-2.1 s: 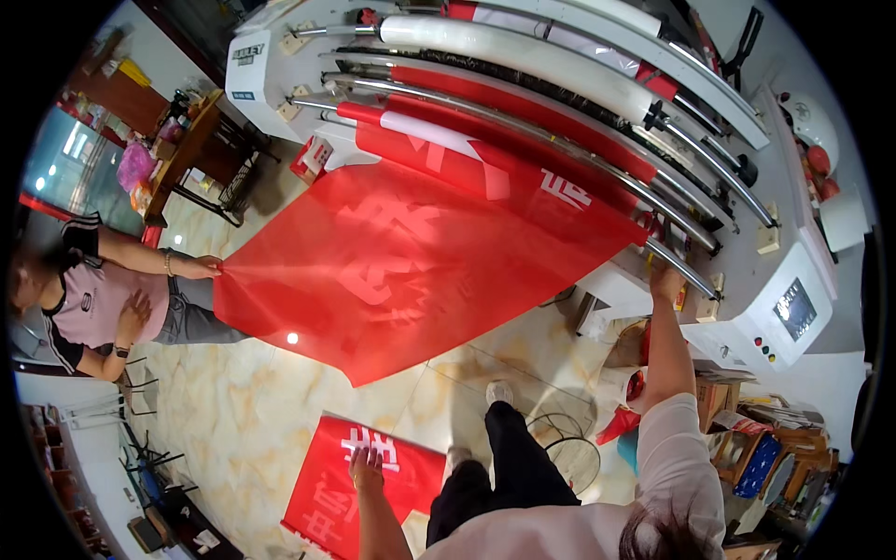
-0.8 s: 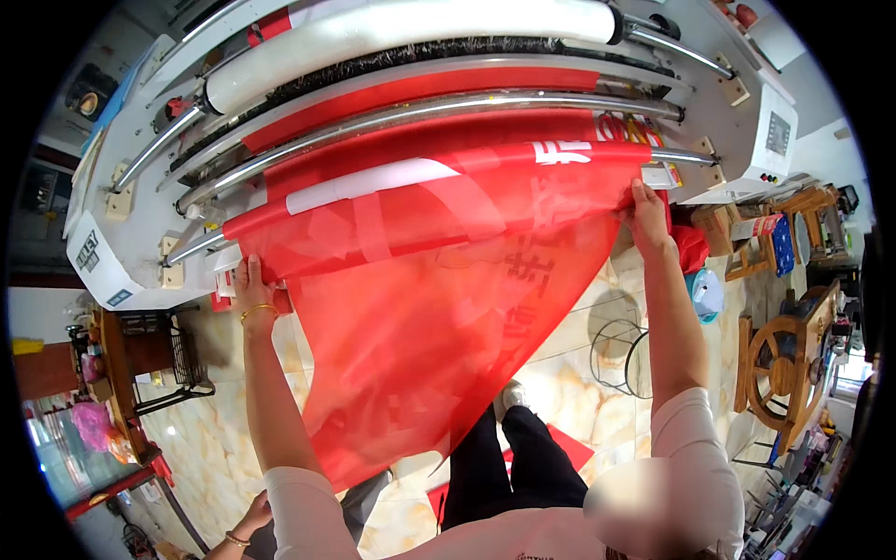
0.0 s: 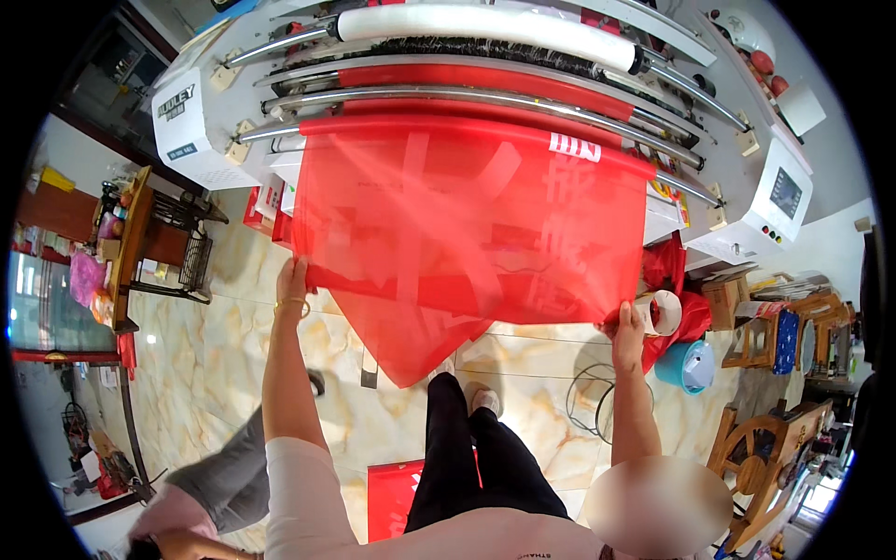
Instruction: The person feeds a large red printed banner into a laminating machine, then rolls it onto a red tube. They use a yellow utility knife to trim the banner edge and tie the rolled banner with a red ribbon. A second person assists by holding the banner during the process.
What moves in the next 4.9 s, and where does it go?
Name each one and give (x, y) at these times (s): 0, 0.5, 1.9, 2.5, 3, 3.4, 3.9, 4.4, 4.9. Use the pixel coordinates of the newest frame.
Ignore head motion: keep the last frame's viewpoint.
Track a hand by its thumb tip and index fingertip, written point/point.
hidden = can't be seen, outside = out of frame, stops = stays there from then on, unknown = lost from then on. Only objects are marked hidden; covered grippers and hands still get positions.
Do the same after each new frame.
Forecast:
large red printed banner: (462, 238) (470, 270) (499, 111) (471, 261) (464, 283) (464, 288) (461, 285) (469, 169) (454, 224)
left hand: (304, 257)/(310, 266) (307, 351)/(312, 356) (183, 217)/(189, 185) (189, 326)/(194, 292) (195, 334)/(201, 302) (254, 364)/(248, 333) (244, 343)/(242, 304) (259, 207)/(265, 195) (278, 237)/(278, 242)
right hand: (627, 303)/(613, 314) (607, 393)/(602, 389) (756, 229)/(743, 209) (743, 339)/(735, 319) (728, 369)/(725, 332) (669, 385)/(673, 365) (686, 349)/(692, 320) (676, 211)/(665, 196) (630, 262)/(619, 259)

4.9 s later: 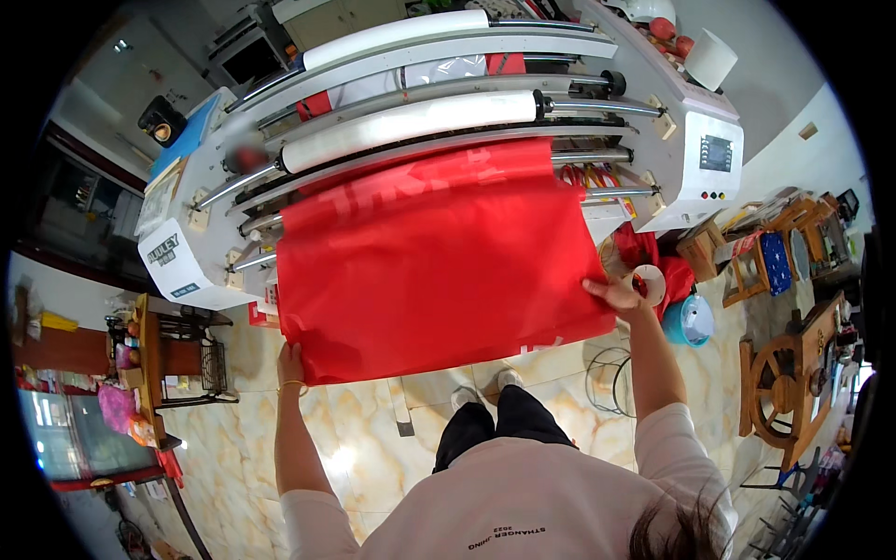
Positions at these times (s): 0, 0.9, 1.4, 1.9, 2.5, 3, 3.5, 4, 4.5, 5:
large red printed banner: (437, 280) (451, 319) (455, 325) (456, 336) (458, 340) (452, 335) (464, 273) (432, 265) (455, 331) (456, 317)
left hand: (297, 340)/(298, 343) (321, 392)/(319, 392) (331, 411)/(329, 416) (355, 448)/(351, 451) (361, 456)/(360, 445) (362, 449)/(351, 444) (300, 385)/(296, 365) (316, 374)/(317, 365) (333, 404)/(330, 392) (306, 397)/(310, 381)
right hand: (585, 280)/(578, 277) (593, 353)/(592, 354) (593, 377)/(596, 372) (592, 412)/(593, 411) (607, 380)/(607, 376) (609, 370)/(609, 359) (639, 254)/(632, 225) (612, 264)/(609, 254) (600, 356)/(608, 347) (624, 360)/(625, 349)

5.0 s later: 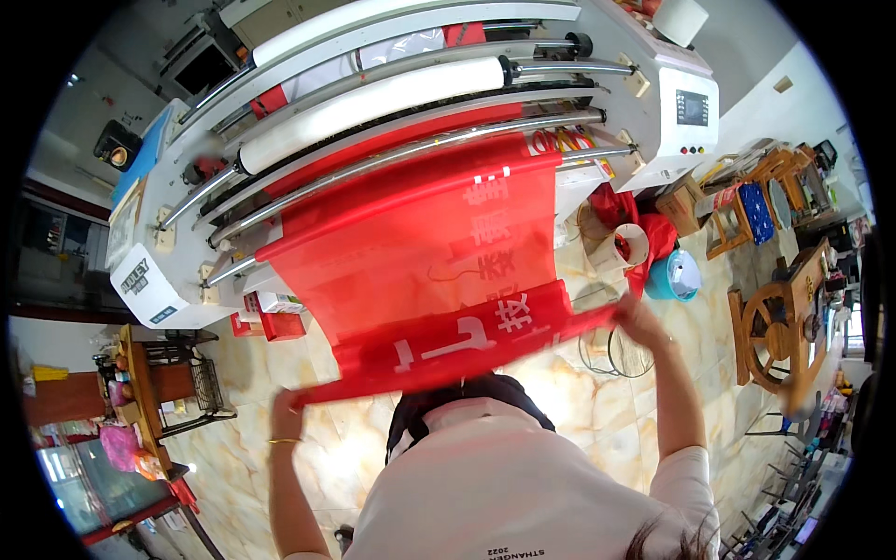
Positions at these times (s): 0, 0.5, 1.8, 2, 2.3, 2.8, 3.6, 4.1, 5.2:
large red printed banner: (441, 301) (472, 295) (583, 279) (518, 279) (454, 303) (446, 328) (454, 387) (471, 398) (461, 386)
left hand: (299, 406)/(300, 389) (262, 418)/(258, 404) (562, 237)/(559, 224) (364, 261)/(371, 250) (316, 419)/(310, 420) (375, 467)/(371, 450) (340, 494)/(341, 486) (367, 517)/(363, 504) (375, 472)/(363, 472)
right hand: (619, 324)/(618, 313) (651, 326)/(653, 317) (592, 301)/(589, 304) (606, 307)/(604, 309) (598, 321)/(597, 319) (612, 378)/(609, 364) (629, 406)/(624, 402) (616, 433)/(611, 420) (612, 431)/(615, 432)

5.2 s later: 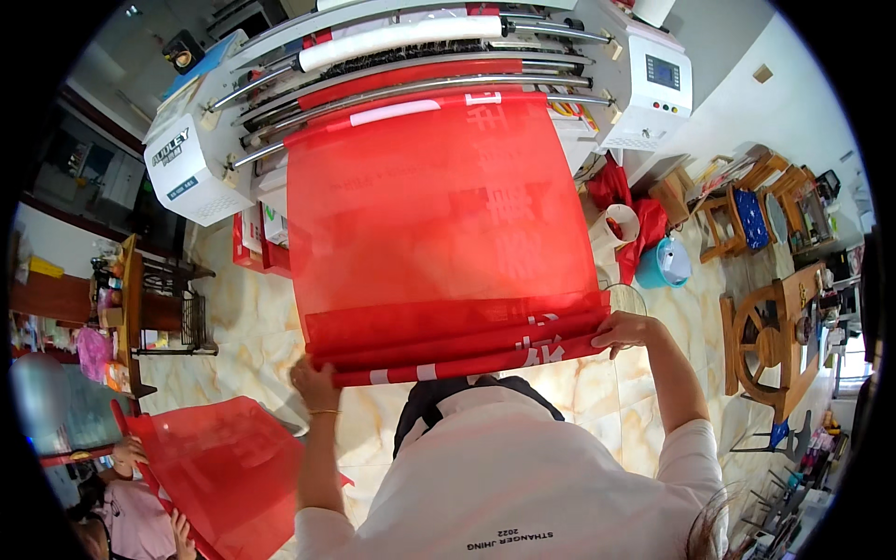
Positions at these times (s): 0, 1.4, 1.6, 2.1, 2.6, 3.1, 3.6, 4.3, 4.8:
large red printed banner: (441, 266) (428, 197) (431, 199) (422, 173) (423, 165) (429, 156) (431, 165) (410, 179) (410, 176)
left hand: (340, 365)/(328, 363) (419, 276)/(417, 260) (403, 258)/(406, 248) (385, 229)/(384, 219) (381, 215)/(383, 198) (379, 201)/(383, 184) (380, 230)/(380, 216) (303, 268)/(304, 254) (390, 226)/(388, 222)
right hand: (593, 342)/(597, 348) (497, 265)/(501, 255) (502, 256)/(505, 246) (475, 206)/(476, 191) (476, 190)/(476, 184) (468, 189)/(467, 183) (543, 198)/(548, 187) (494, 205)/(490, 199) (487, 202)/(484, 193)

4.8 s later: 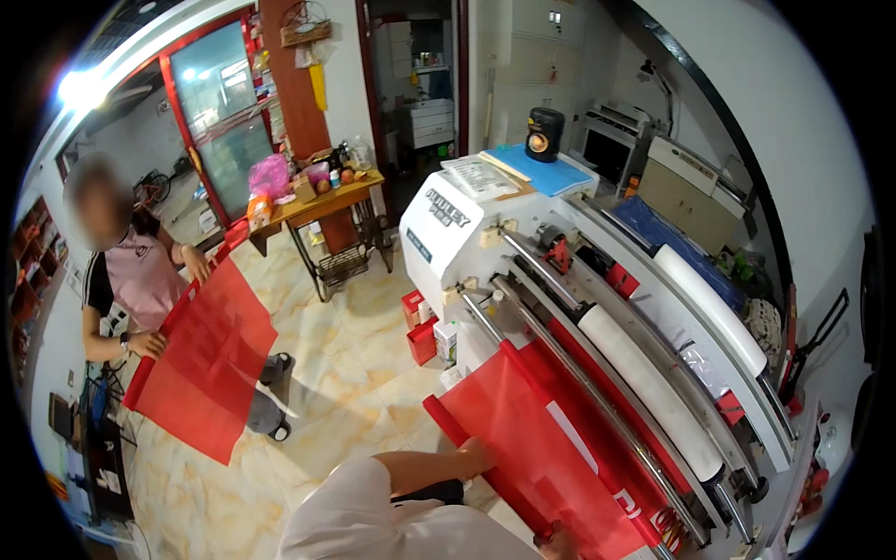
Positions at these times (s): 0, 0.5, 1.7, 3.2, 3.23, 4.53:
large red printed banner: (539, 462) (553, 447) (556, 449) (516, 494) (517, 494) (526, 497)
left hand: (482, 469)/(485, 464) (520, 453)/(527, 447) (508, 452)/(512, 451) (422, 465)/(441, 455) (420, 464)/(440, 453) (411, 462)/(428, 448)
right hand: (540, 537)/(550, 529) (558, 512)/(571, 505) (559, 516)/(572, 515) outside outside outside

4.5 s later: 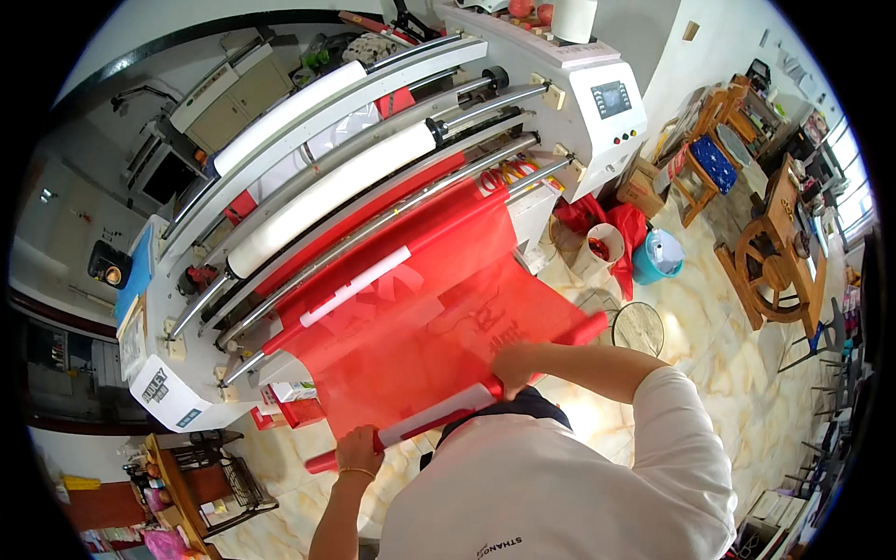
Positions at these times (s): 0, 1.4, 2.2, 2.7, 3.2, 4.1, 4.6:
large red printed banner: (427, 343) (476, 305) (413, 347) (421, 319) (426, 314) (406, 315) (407, 312)
left hand: (389, 457)/(376, 439) (437, 394)/(426, 365) (430, 432)/(423, 411) (420, 413)/(413, 395) (411, 395)/(398, 378) (307, 421)/(315, 422) (386, 375)/(372, 372)
right hand: (518, 392)/(512, 382) (500, 374)/(497, 357) (509, 346)/(501, 335) (500, 316)/(493, 307) (497, 325)/(491, 316) (480, 317)/(475, 311) (494, 328)/(488, 320)

